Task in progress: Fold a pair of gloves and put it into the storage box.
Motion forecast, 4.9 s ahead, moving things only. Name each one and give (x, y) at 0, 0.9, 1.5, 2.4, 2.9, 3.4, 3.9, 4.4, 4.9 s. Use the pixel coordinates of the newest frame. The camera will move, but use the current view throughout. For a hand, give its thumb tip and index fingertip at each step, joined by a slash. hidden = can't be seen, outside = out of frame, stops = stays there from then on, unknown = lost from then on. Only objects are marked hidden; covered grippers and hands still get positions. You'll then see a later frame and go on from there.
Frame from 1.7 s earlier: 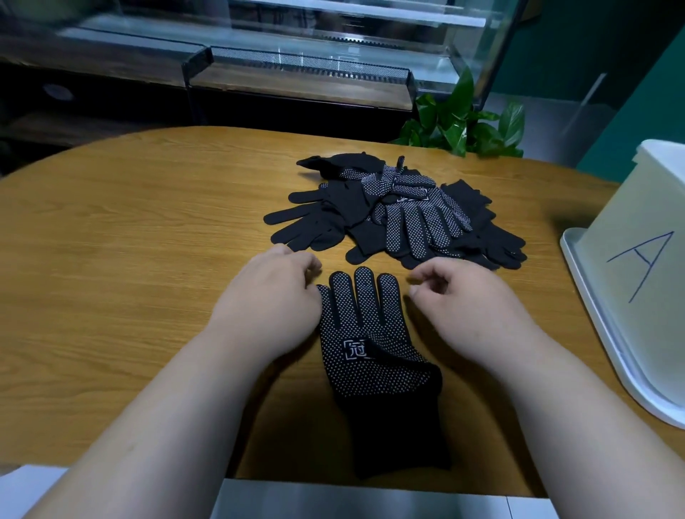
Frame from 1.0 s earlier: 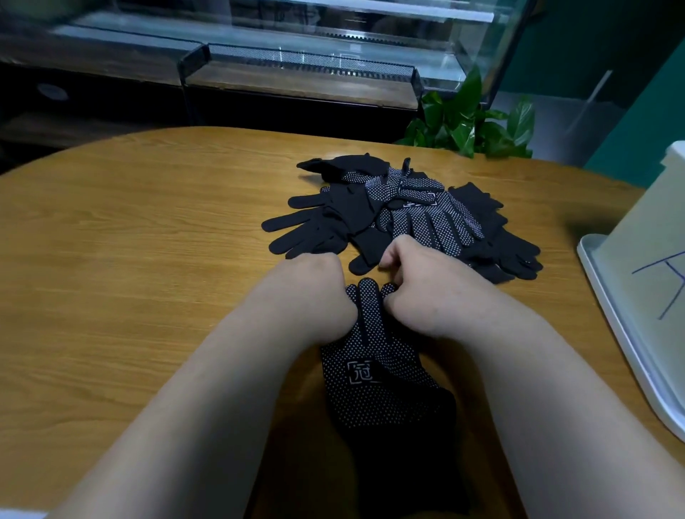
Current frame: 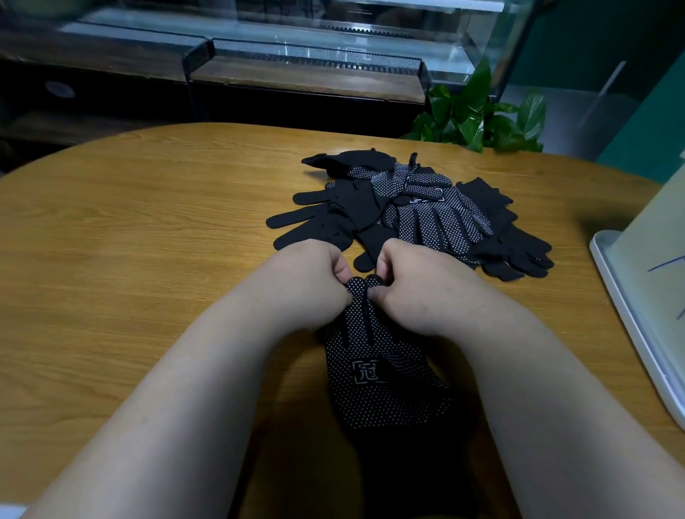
pair of black dotted gloves: (391, 391) (391, 390) (395, 393) (411, 418) (403, 427) (395, 421) (396, 419) (399, 413) (398, 423)
left hand: (349, 290)/(349, 287) (364, 286)/(358, 290) (376, 307)/(382, 295) (392, 448)/(412, 431) (355, 374)/(369, 361) (381, 408)/(382, 366) (394, 414)/(387, 361) (427, 452)/(392, 348) (370, 412)/(346, 360)
right hand: (367, 284)/(384, 276) (374, 284)/(382, 283) (394, 302)/(402, 296) (435, 443)/(426, 435) (453, 442)/(424, 430) (419, 436)/(405, 404) (420, 438)/(405, 427) (425, 443)/(412, 430) (441, 385)/(434, 324)

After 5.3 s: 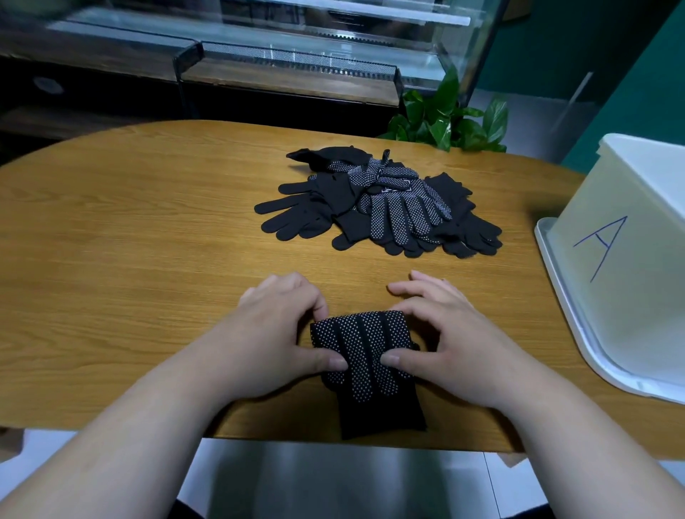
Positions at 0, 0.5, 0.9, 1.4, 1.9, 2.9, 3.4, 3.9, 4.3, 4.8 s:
pair of black dotted gloves: (367, 367) (370, 368) (375, 363) (377, 370) (376, 373) (384, 364) (393, 385) (388, 382) (391, 385) (384, 402)
left hand: (351, 367)/(324, 328) (360, 367)/(352, 325) (365, 354)/(355, 343) (360, 399)/(357, 352) (352, 380)/(349, 361) (383, 413)/(399, 321) (362, 341)/(374, 344) (372, 355)/(368, 352) (365, 363)/(348, 361) (362, 369)/(356, 368)
right hand: (380, 357)/(378, 320) (384, 362)/(395, 330) (391, 364)/(408, 342) (398, 370)/(406, 358) (415, 377)/(396, 368) (422, 346)/(405, 343) (411, 363)/(387, 341) (403, 355)/(417, 328) (417, 339)/(399, 341) (405, 376)/(417, 376)

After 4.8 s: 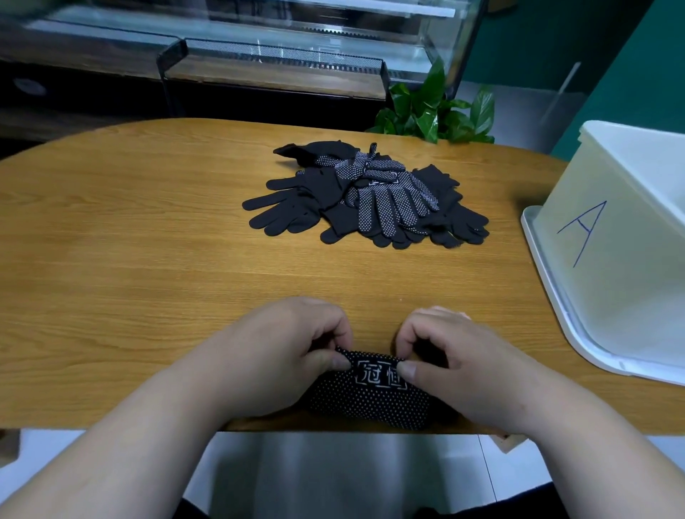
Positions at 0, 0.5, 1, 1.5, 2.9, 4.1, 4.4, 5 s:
pair of black dotted gloves: (372, 390) (384, 369) (438, 384) outside (682, 216) outside outside hidden
left hand: (350, 359)/(344, 358) (353, 360)/(366, 334) (384, 343)/(398, 336) (604, 226)/(650, 212) (623, 190)/(642, 190) (633, 151)/(617, 159) (476, 195)/(474, 208) (312, 238)/(315, 248)
right hand: (392, 364)/(404, 363) (406, 345)/(406, 339) (459, 348)/(451, 348) outside (678, 215)/(670, 226) outside (588, 198)/(607, 185) (370, 270)/(388, 259)

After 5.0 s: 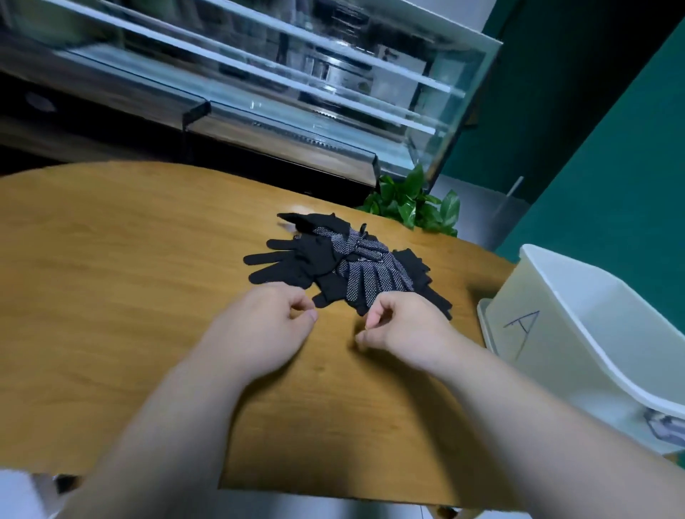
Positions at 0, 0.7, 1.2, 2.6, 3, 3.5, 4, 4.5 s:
black dotted glove: (317, 254) (308, 252) (333, 266) (328, 304) (325, 291) (327, 386) (333, 392) (333, 392)
left hand: (313, 306)/(313, 315) (278, 278)/(281, 289) (281, 271)/(285, 283) (321, 294)/(319, 288) (294, 263)/(298, 263) (316, 304)/(318, 309) (326, 337)/(327, 341) (326, 324)/(330, 328)
right hand: (356, 339)/(372, 332) (307, 259)/(318, 254) (335, 232)/(340, 238) (353, 247)/(351, 252) (349, 316)/(355, 310) (322, 452)/(323, 440) (350, 392)/(359, 404) (363, 279)/(385, 271)

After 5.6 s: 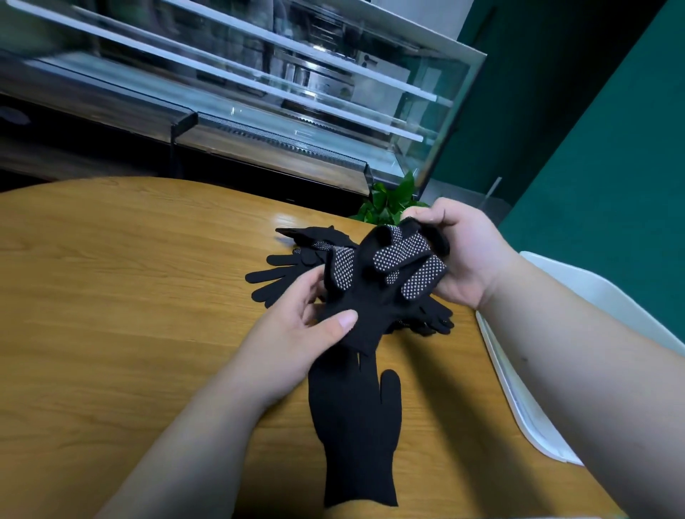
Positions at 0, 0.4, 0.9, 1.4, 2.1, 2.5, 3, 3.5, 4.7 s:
black dotted glove: (355, 412) (355, 412) (355, 412) (355, 412) (355, 412) (355, 412) (355, 412) (355, 412) (351, 502)
black dotted glove with white logo: (380, 284) (324, 289) (322, 291) (409, 302) (417, 308) (400, 297) (376, 409) (375, 418) (378, 434)
left hand: (360, 317)/(341, 268) (308, 288)/(319, 282) (305, 287)/(314, 274) (299, 294)/(306, 292) (323, 315)/(329, 322) (313, 311)/(320, 319) (348, 390)/(355, 388) (334, 509)/(361, 464) outside/(345, 501)
right hand: (414, 219)/(422, 230) (370, 221)/(321, 253) (336, 292)/(332, 289) (433, 293)/(422, 279) (452, 270)/(449, 271) (435, 277)/(432, 276) (383, 455)/(378, 449) (383, 479)/(360, 473) outside/(369, 504)

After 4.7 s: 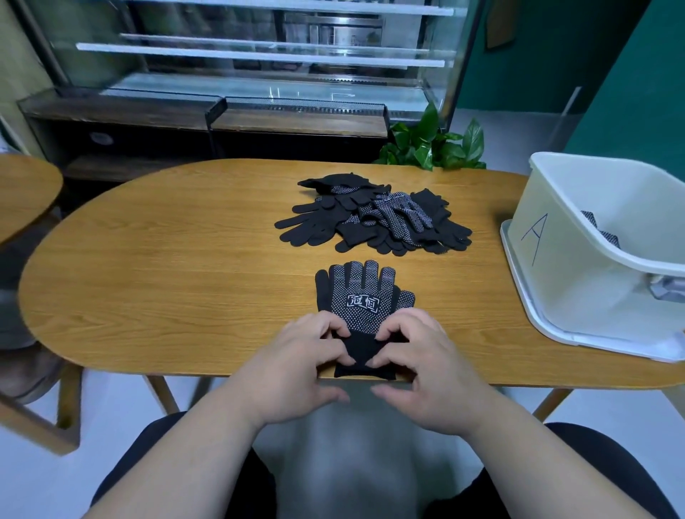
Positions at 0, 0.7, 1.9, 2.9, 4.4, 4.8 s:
black dotted glove: (353, 364) (441, 404) (470, 333) (463, 308) (479, 306) (440, 305)
black dotted glove with white logo: (363, 310) (378, 393) (411, 285) (419, 284) (420, 321) (401, 313)
left hand: (350, 398)/(352, 367) (408, 327)/(421, 281) (420, 401)/(442, 318) (430, 383)/(428, 382) (408, 275)/(440, 237) (387, 201)/(417, 188)
right hand: (373, 387)/(370, 368) (422, 253)/(451, 224) (456, 151)/(432, 125) (468, 157)/(444, 167) (447, 160)/(448, 182) (454, 144)/(430, 177)

